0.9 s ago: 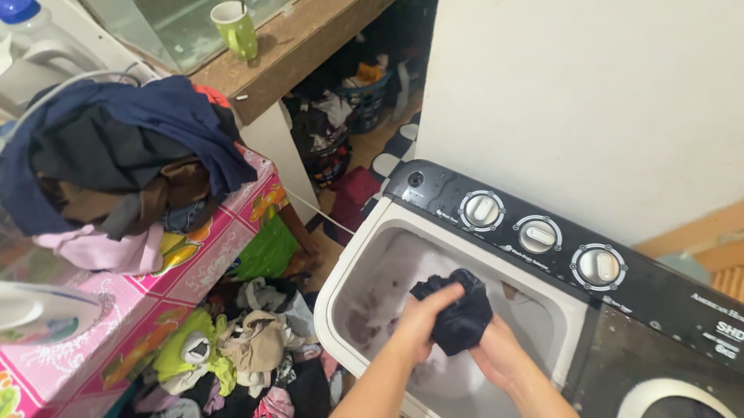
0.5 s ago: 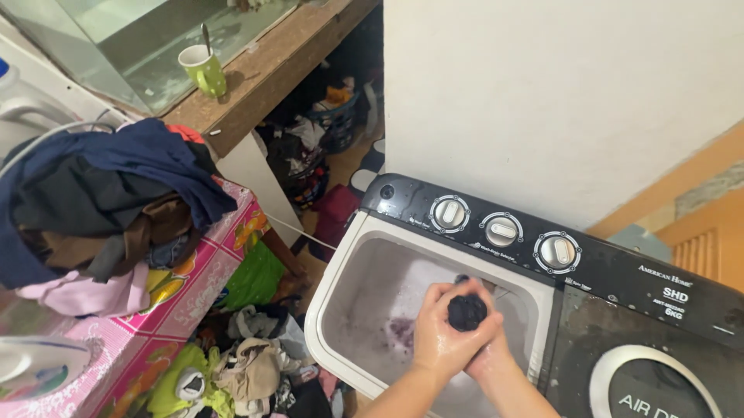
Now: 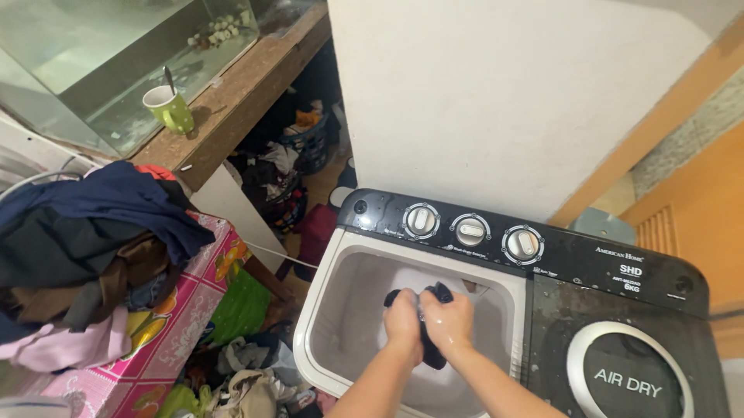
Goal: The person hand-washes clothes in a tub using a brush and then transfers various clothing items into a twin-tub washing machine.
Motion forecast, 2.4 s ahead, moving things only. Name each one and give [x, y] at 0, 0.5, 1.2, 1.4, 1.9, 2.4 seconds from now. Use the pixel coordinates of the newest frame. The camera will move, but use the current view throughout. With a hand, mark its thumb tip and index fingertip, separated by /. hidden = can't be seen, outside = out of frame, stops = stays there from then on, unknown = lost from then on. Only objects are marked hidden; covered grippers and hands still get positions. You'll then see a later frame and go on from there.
dark navy wet garment: [428, 325] [478, 303] hidden hidden hidden hidden
left hand: [406, 291]/[418, 298] [423, 248]/[439, 279] [455, 259]/[453, 251] [407, 312]/[412, 293] [343, 378]/[344, 371] [331, 352]/[330, 352]
right hand: [428, 293]/[429, 306] [497, 273]/[494, 270] [643, 176]/[631, 176] [482, 297]/[476, 291] [446, 334]/[454, 336] [424, 357]/[431, 358]

